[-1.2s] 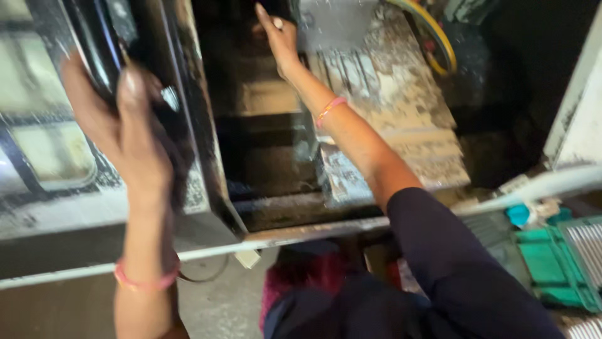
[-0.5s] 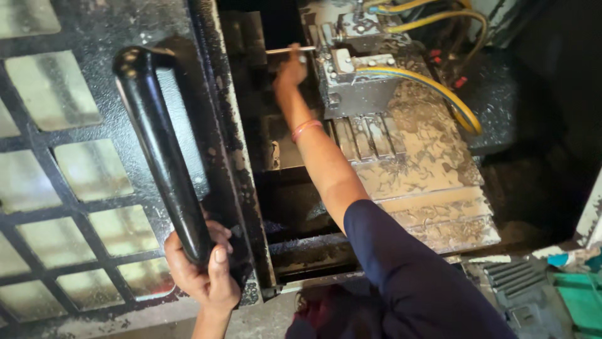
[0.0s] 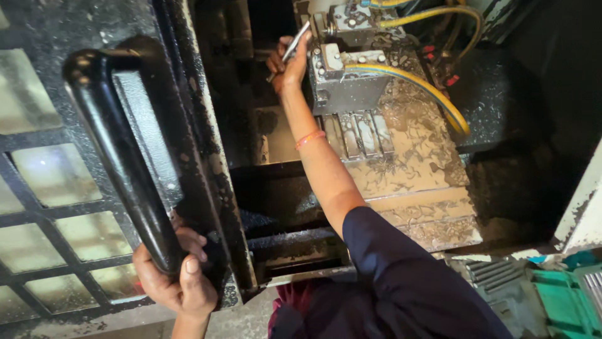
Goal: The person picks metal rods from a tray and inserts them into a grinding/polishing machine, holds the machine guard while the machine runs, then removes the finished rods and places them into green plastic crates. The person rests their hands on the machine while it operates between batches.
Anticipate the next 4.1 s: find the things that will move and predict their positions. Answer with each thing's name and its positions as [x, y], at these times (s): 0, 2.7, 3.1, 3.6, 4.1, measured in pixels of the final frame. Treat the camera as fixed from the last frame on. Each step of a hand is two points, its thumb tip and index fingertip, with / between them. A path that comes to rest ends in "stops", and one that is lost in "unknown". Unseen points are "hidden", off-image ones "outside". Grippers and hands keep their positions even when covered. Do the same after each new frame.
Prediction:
black sliding machine guard door: [85, 179] [121, 210] [133, 186] [133, 180] [144, 211]
shiny finished metal rod: [295, 42] [269, 47] [265, 44] [264, 44] [298, 64]
unfinished metal rod: [272, 76] [261, 42] stops
left hand: [189, 256]/[169, 239] [174, 255]/[153, 234] [165, 266]/[147, 248] [171, 264]/[152, 255] [180, 205]/[137, 193]
right hand: [319, 23]/[285, 31] [234, 33]/[272, 12] [229, 39]/[277, 23] [234, 46]/[257, 38] [273, 54]/[274, 53]

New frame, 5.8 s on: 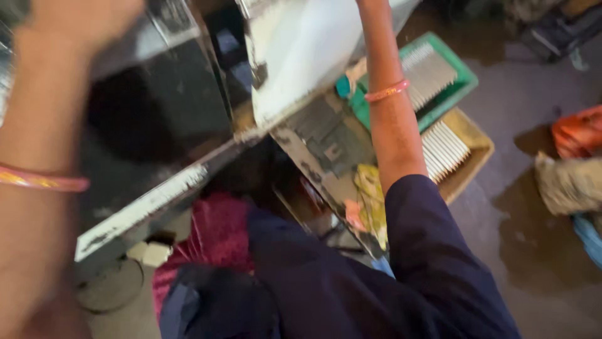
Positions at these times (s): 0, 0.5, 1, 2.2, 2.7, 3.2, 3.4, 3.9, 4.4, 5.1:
shiny finished metal rod: hidden [330, 147] [330, 149] [147, 150] [145, 155] [235, 150] [281, 154] [359, 160] [440, 80] [388, 96]
small notched metal gauge: [332, 152] [332, 152] hidden [119, 167] [112, 175] [222, 145] [258, 138] [316, 160] [337, 148] [337, 148]

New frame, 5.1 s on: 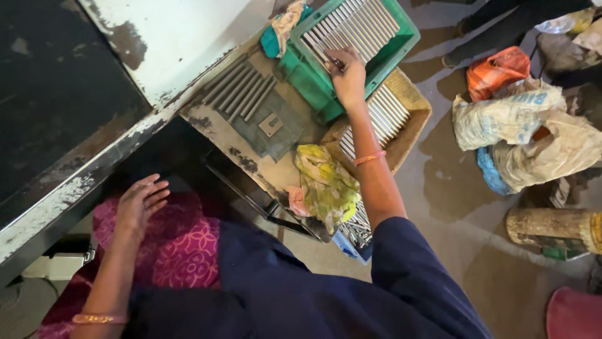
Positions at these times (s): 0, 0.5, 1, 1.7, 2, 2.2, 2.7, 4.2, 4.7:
left hand: [150, 182]/[158, 173] [107, 198]/[116, 188] outside unknown
right hand: [327, 64]/[327, 51] [327, 52]/[331, 42] outside unknown

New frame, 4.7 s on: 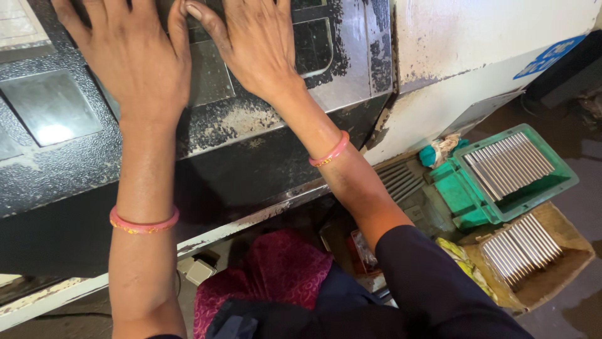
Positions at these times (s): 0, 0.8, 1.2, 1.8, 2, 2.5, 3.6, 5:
left hand: [178, 9]/outside outside outside outside [189, 1]/outside outside outside [190, 2]/outside

